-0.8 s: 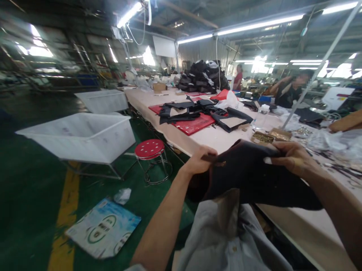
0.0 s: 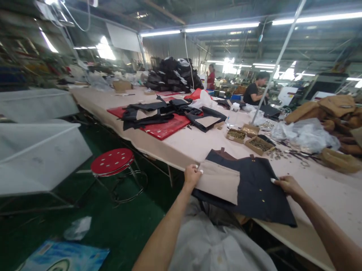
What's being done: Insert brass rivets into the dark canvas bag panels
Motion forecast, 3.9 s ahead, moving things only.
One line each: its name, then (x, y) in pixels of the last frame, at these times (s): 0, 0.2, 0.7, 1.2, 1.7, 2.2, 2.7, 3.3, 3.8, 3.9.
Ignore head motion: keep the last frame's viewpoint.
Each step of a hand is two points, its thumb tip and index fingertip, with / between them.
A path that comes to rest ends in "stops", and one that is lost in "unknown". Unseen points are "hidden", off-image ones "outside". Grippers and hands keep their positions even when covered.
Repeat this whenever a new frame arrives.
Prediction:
dark canvas bag panel with beige pocket and brown tabs: (244, 185) (233, 177) (232, 172) (227, 157) (230, 169) (226, 170) (224, 169) (224, 165) (224, 162) (224, 162)
left hand: (199, 169)/(198, 165) (198, 156)/(197, 151) (223, 155)/(217, 147) (216, 157)/(212, 147) (221, 156)/(214, 148) (220, 154)/(214, 147) (217, 153)/(214, 147) stops
right hand: (272, 181)/(277, 186) (263, 178)/(270, 184) (268, 147)/(268, 147) (246, 139)/(244, 139) (250, 138)/(250, 137) (218, 140)/(218, 138) (220, 145)/(217, 143) stops

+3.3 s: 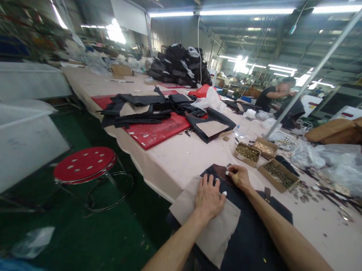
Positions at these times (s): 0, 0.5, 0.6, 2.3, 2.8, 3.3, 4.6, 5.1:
dark canvas bag panel with beige pocket and brown tabs: (238, 226) (237, 217) (236, 215) (245, 230) (245, 231) (246, 235) (240, 236) (240, 232)
right hand: (228, 172)/(228, 170) (228, 170)/(228, 167) (228, 170)/(228, 166) (273, 170)/(269, 169) unknown

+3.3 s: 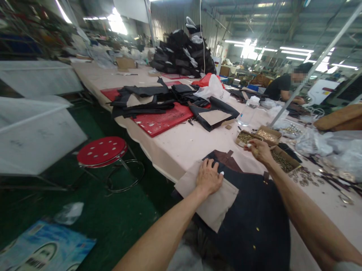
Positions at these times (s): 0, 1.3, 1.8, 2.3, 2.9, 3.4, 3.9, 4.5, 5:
dark canvas bag panel with beige pocket and brown tabs: (239, 207) (233, 208) (233, 204) (234, 207) (240, 211) (259, 188) (249, 165) (236, 201) (233, 197)
left hand: (223, 174)/(220, 164) (220, 175)/(217, 165) (219, 174)/(217, 164) (220, 173)/(217, 163) (244, 190)/(238, 179) (259, 221)/(267, 208) (243, 106)/(213, 88) (221, 169)/(222, 158) (225, 169)/(224, 158)

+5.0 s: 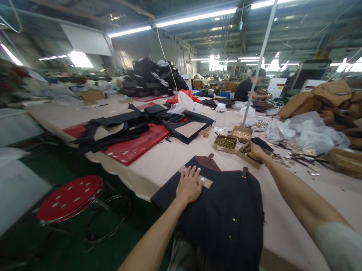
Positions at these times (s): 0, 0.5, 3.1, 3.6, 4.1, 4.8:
dark canvas bag panel with beige pocket and brown tabs: (216, 207) (219, 206) (213, 210) (214, 207) (215, 210) (212, 213)
left hand: (203, 180)/(202, 169) (204, 183)/(201, 171) (199, 183)/(195, 172) (200, 180)/(196, 170) (200, 183)/(197, 172) (199, 184)/(195, 173)
right hand: (251, 154)/(250, 154) (239, 151)/(239, 151) unknown

